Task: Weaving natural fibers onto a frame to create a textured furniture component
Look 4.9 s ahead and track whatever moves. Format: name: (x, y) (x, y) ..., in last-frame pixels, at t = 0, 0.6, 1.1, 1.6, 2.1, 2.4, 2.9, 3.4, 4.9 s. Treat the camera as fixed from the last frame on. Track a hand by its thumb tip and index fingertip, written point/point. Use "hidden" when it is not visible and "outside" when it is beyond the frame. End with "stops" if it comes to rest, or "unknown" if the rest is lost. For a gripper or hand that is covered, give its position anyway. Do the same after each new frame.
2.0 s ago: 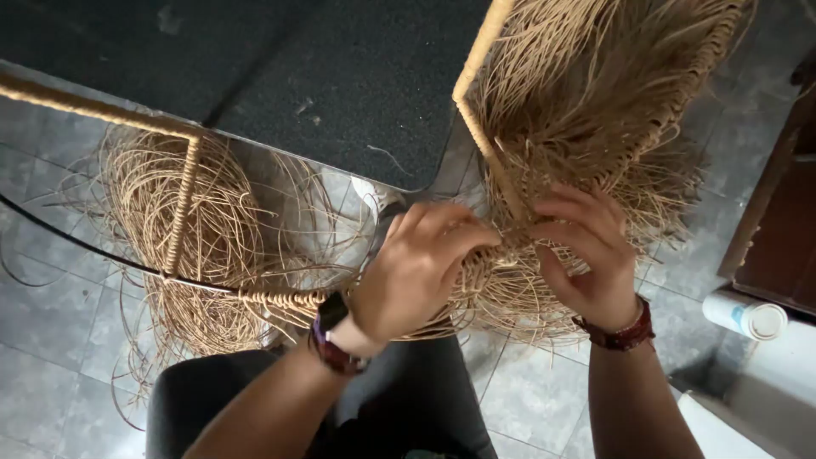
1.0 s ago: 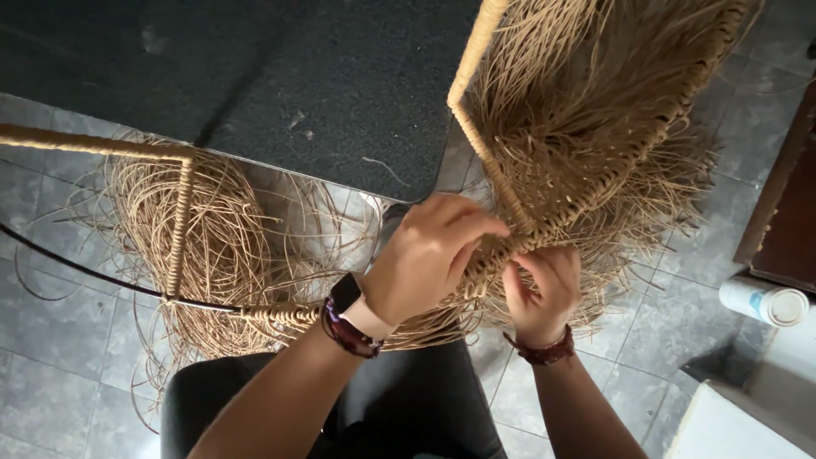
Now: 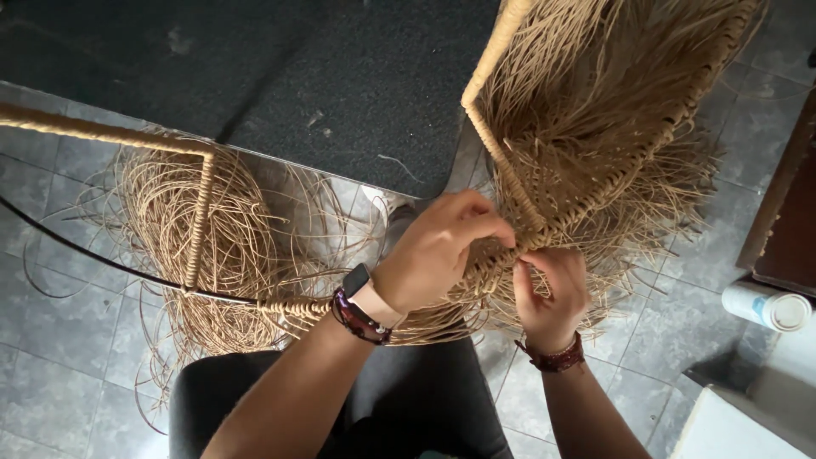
left hand: (472, 233)/(511, 242) (464, 236)/(498, 249) (449, 242)/(482, 258) (411, 272)/(437, 266) (355, 341)/(345, 307) (354, 339)/(346, 307) (348, 340)/(346, 307) (349, 340)/(347, 307) (304, 340)/(285, 304)
right hand: (523, 260)/(521, 259) (517, 259)/(519, 257) (518, 260)/(521, 256) (517, 269)/(490, 265) (525, 268)/(488, 269) (516, 260)/(480, 272) (505, 264)/(458, 277) (485, 268)/(443, 284) (439, 276)/(402, 295)

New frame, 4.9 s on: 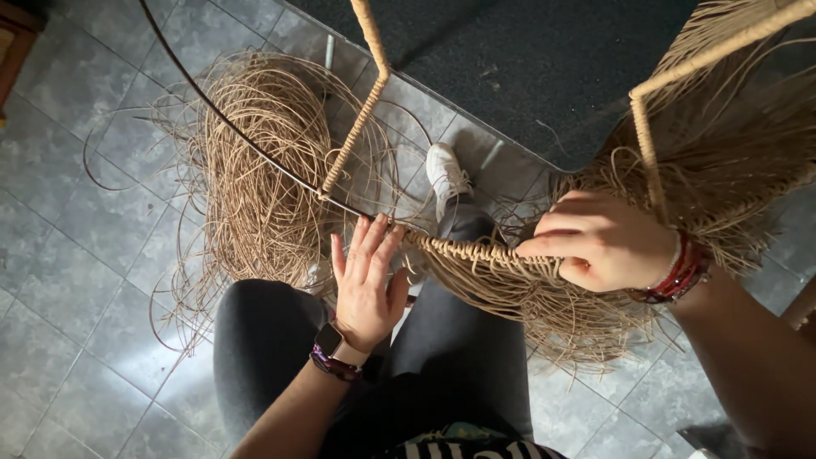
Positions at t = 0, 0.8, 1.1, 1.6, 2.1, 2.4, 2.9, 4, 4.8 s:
left hand: (397, 273)/(398, 231) (396, 274)/(399, 231) (394, 273)/(400, 232) (360, 262)/(355, 222) (372, 262)/(356, 216) (372, 264)/(356, 216) (372, 264)/(358, 216) stops
right hand: (560, 242)/(520, 250) (542, 243)/(500, 249) (533, 241)/(495, 249) (525, 239)/(478, 246) (512, 236)/(464, 243) (507, 234)/(459, 240) (492, 233)/(440, 238) (478, 224)/(423, 235) (455, 217)/(402, 228)

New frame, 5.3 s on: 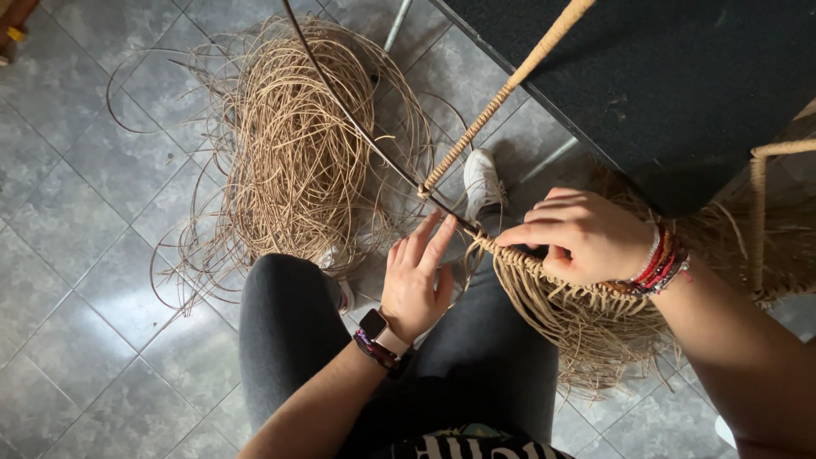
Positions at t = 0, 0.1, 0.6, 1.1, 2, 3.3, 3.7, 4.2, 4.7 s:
long tan fiber strand: hidden hidden hidden hidden (311, 218) (265, 171) (274, 228) (310, 223) (376, 318)
left hand: (444, 268)/(454, 216) (444, 268)/(454, 216) (446, 268)/(452, 219) (488, 256)/(476, 210) (268, 224)/(282, 213) (262, 207)/(270, 200) (275, 193)/(276, 189) (227, 268)/(254, 271) (349, 300)/(331, 317)
right hand: (553, 240)/(495, 242) (551, 238)/(489, 238) (541, 242)/(480, 230) (540, 285)/(514, 262) (320, 203)/(320, 199) (267, 175)/(276, 181) (246, 241)/(269, 258) (315, 227)/(310, 253) (382, 346)/(389, 362)

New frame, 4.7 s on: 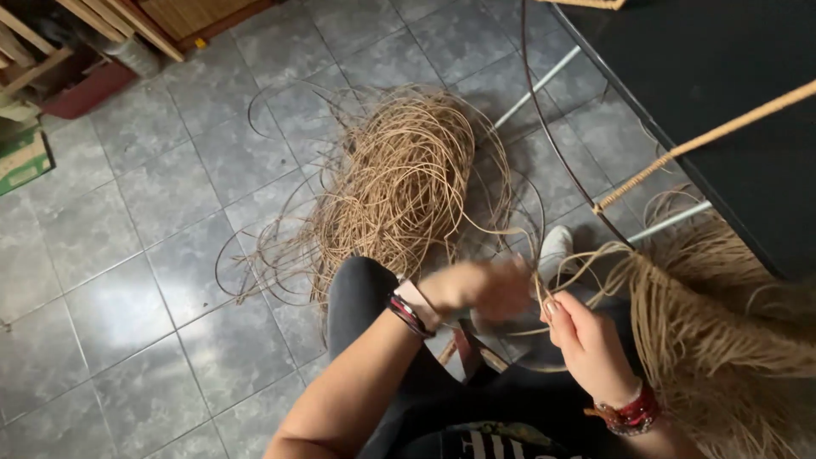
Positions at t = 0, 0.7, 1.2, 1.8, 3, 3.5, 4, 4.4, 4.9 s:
long tan fiber strand: (541, 291) (556, 339) (519, 323) (527, 272) (548, 271) (535, 297) (528, 298) (542, 342) (558, 344)
left hand: (509, 277)/(489, 288) (536, 359)/(555, 337) (516, 361)/(504, 359) (523, 333)/(540, 308) (540, 326)/(539, 292) (541, 276)/(573, 268) (485, 244)/(528, 243) (623, 406)/(646, 337) (534, 388)/(547, 287)
right hand: (555, 307)/(549, 327) (553, 268)/(535, 280) (537, 250)/(520, 256) (538, 257)/(519, 271) (555, 258)/(528, 264) (547, 304)/(528, 320) (580, 352)/(558, 342) (588, 368)/(588, 377) (624, 384)/(614, 366)

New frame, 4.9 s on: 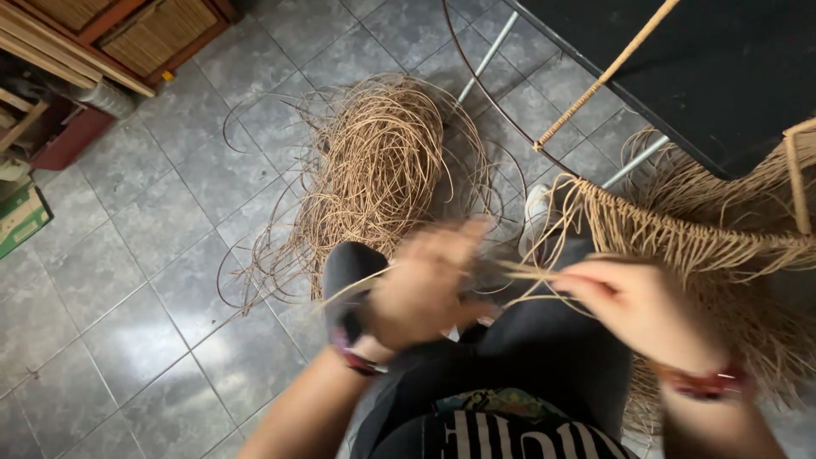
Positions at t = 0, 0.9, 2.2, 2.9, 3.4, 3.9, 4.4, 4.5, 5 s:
long tan fiber strand: (504, 270) (489, 247) (490, 261) (561, 225) (549, 137) (483, 165) (548, 91) (549, 101) (569, 107)
left hand: (490, 316)/(485, 220) (423, 250)/(410, 247) (467, 252)/(472, 247) (537, 223)/(523, 226) (534, 214)/(560, 203) (529, 209)/(535, 198) (554, 201)/(548, 204) (573, 194)/(563, 186) (535, 233)/(535, 218)
right hand: (566, 293)/(557, 280) (598, 276)/(592, 270) (537, 283)/(528, 285) (598, 233)/(588, 227) (628, 186)/(621, 174) (554, 186)/(572, 162) (535, 231)/(540, 223) (548, 220)/(555, 226) (543, 211)/(537, 214)

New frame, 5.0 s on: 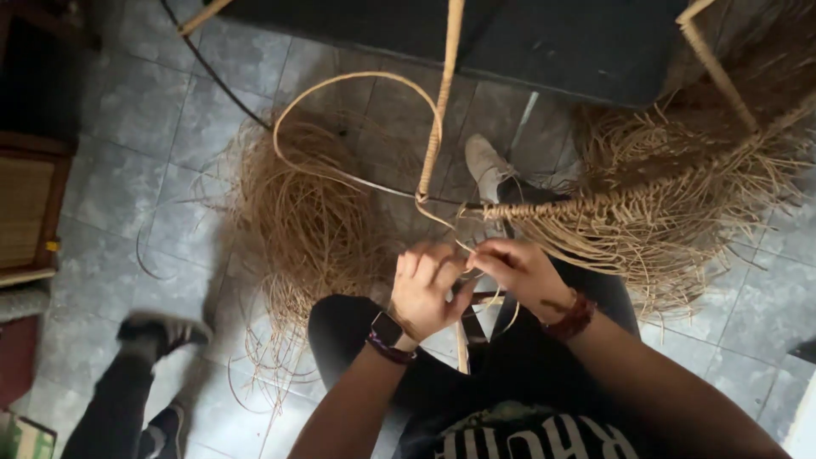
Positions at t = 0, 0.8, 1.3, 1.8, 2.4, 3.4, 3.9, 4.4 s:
long tan fiber strand: (431, 121) (425, 172) (451, 223) (468, 260) (465, 260) (452, 221) (455, 211) (443, 255)
left hand: (474, 279)/(465, 266) (491, 260)/(499, 271) (490, 278)/(500, 288) (494, 281)/(484, 274) (467, 289)/(453, 258) (469, 187)/(461, 188) (453, 143)/(445, 149) (433, 267)/(439, 259)
right hand: (470, 250)/(466, 252) (484, 240)/(479, 240) (478, 235)/(473, 236) (475, 243)/(469, 242) (482, 249)/(476, 242) (484, 245)/(469, 253) (479, 273)/(473, 286) (471, 276)/(460, 284)

